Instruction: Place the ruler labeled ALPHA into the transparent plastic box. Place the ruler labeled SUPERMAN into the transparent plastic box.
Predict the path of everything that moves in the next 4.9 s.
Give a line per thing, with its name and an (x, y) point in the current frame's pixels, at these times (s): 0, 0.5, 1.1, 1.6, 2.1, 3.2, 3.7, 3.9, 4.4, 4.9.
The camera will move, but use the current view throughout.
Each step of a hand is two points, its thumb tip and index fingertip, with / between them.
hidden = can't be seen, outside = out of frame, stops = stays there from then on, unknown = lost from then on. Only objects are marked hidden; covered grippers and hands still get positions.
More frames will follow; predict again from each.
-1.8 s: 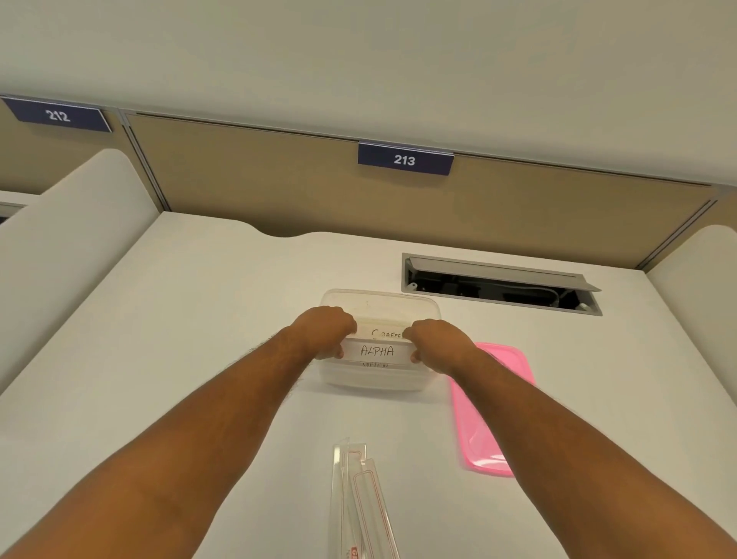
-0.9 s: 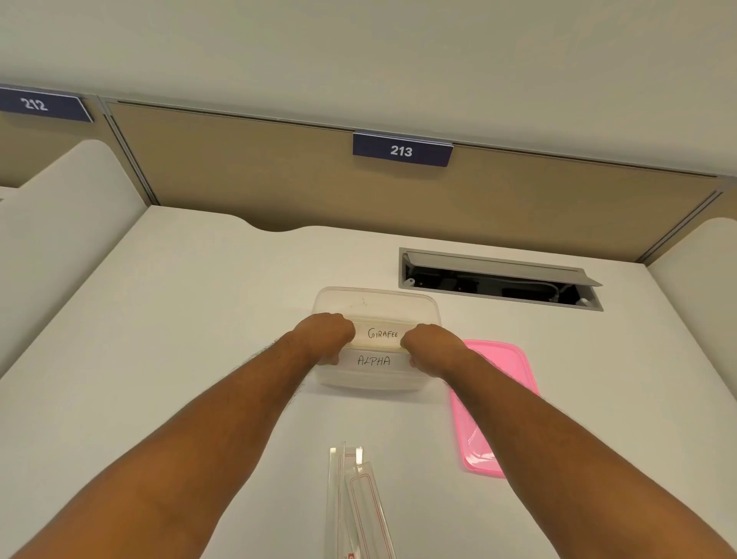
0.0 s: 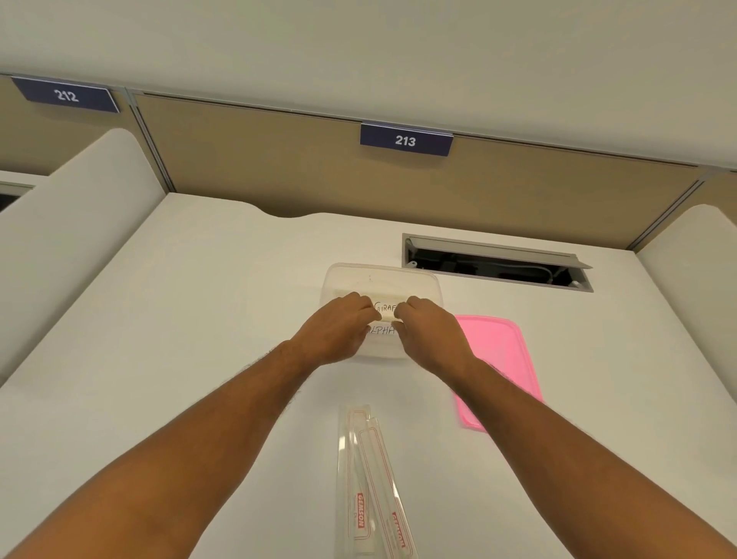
clear ruler labeled SUPERMAN: (383, 489) (383, 489) (391, 477) (426, 424) (428, 398) (398, 315) (389, 294) (386, 293) (382, 303) (381, 307)
left hand: (366, 325)/(376, 314) (373, 364)/(376, 365) (365, 376)/(381, 372) (371, 413)/(409, 373) (383, 390)/(401, 354) (366, 326)/(372, 284) (356, 304)/(361, 270) (355, 301)/(358, 270) (348, 299)/(353, 281) (346, 299)/(349, 289)
right hand: (396, 320)/(401, 317) (365, 440)/(386, 443) (396, 455)/(393, 457) (419, 393)/(405, 406) (423, 371)/(418, 379) (433, 335)/(425, 297) (424, 312)/(426, 287) (422, 309)/(427, 287) (423, 300)/(419, 291) (423, 298)/(414, 292)

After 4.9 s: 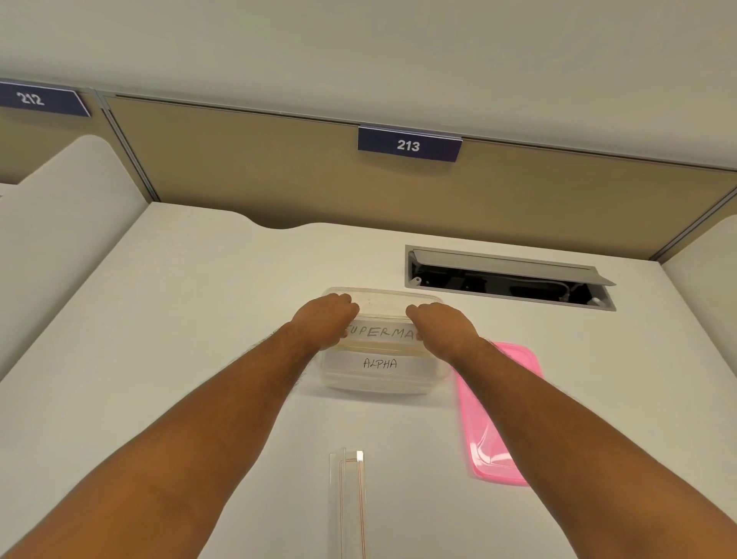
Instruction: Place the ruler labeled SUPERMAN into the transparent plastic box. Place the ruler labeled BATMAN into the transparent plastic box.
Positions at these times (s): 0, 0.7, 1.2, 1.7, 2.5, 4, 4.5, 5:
clear ruler labeled BATMAN: (348, 512) (348, 512) (348, 512) (348, 512) (348, 512) (384, 439) (389, 428) (415, 396)
left hand: (342, 327)/(346, 315) (332, 320)/(340, 319) (338, 321)/(344, 320) (345, 325)/(353, 323) (345, 420)/(358, 416) (347, 420)/(336, 432) (355, 406)/(337, 418) (380, 395)/(375, 366)
right hand: (428, 326)/(419, 320) (430, 328)/(417, 322) (428, 328)/(416, 322) (420, 340)/(409, 333) (403, 402)/(397, 399) (380, 467)/(400, 443) (419, 481)/(408, 426) (446, 423)/(427, 375)

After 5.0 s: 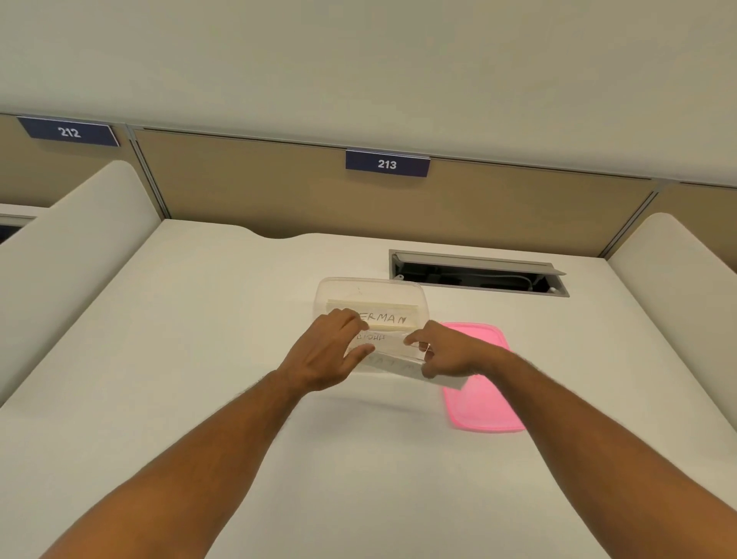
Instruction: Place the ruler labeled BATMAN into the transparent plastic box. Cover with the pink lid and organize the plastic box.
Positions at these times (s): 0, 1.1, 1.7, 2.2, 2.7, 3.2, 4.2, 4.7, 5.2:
clear ruler labeled BATMAN: (401, 363) (376, 304) (370, 298) (370, 308) (370, 307) (381, 377) stops
transparent plastic box: (372, 322) (372, 322) (372, 322) (372, 322) (372, 322) (371, 319) (380, 379) (384, 393) (384, 392)
left hand: (370, 345)/(365, 327) (350, 316)/(348, 283) (347, 312)/(346, 284) (339, 312)/(340, 301) (335, 307)/(340, 303) (339, 300)/(349, 291) (342, 354)/(342, 321) (341, 364)/(342, 331) (340, 362)/(342, 331)
right hand: (425, 371)/(408, 339) (404, 318)/(399, 282) (401, 313)/(402, 296) (407, 308)/(401, 302) (410, 307)/(399, 304) (403, 308)/(400, 296) (410, 364)/(421, 335) (467, 375)/(455, 355) (472, 414)/(473, 416)

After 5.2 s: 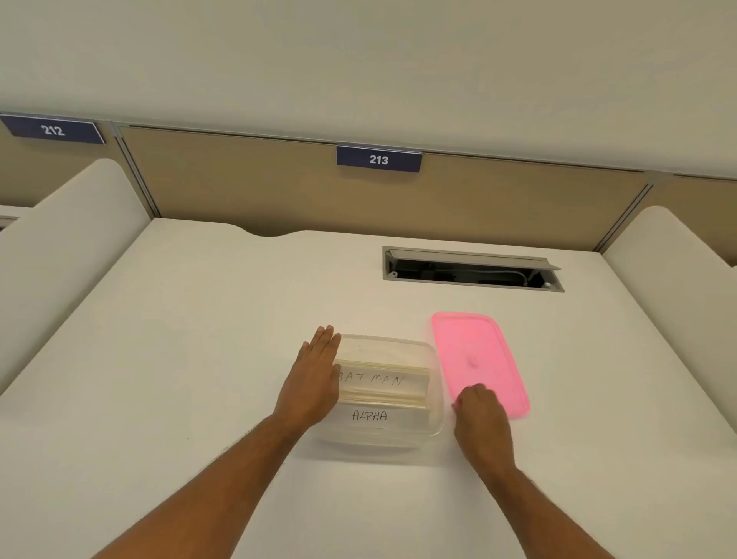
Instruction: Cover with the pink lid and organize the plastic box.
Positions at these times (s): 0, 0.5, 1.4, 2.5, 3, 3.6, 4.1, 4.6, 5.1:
pink plastic lid: (478, 363) (443, 301) (373, 384) (375, 389) (372, 391) stops
left hand: (331, 361)/(334, 330) (315, 305)/(320, 297) (309, 349)/(307, 344) (323, 321)/(324, 334) (314, 322)/(319, 337) (324, 311)/(324, 337) (323, 348)/(305, 344) (312, 357)/(309, 360) (317, 338)/(325, 341)
right hand: (466, 412)/(466, 414) (531, 290)/(517, 288) (429, 342)/(431, 346) (430, 329)/(430, 342) (431, 352)/(424, 356) (425, 329)/(426, 343) (425, 339)/(440, 346) (414, 357)/(439, 351) (435, 347)/(432, 355)

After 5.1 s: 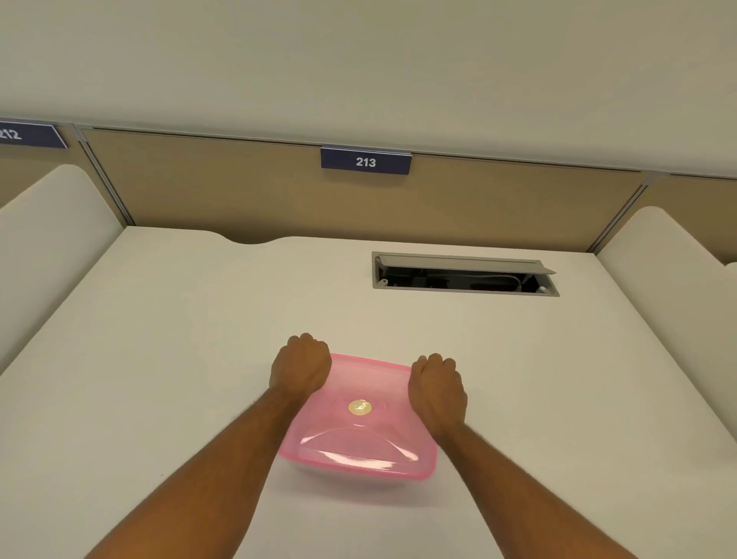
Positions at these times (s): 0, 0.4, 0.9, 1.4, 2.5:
transparent plastic box: (360, 424) (361, 423) (361, 421) (360, 423) (350, 359)
pink plastic lid: (360, 414) (361, 413) (361, 412) (360, 413) (350, 342)
left hand: (303, 359)/(312, 361) (304, 359)/(311, 367) (326, 347)/(316, 353) (333, 416)/(328, 384) (339, 350)/(323, 316)
right hand: (428, 366)/(426, 373) (425, 376)/(418, 381) (410, 353)/(421, 362) (376, 428)/(398, 390) (359, 355)/(383, 320)

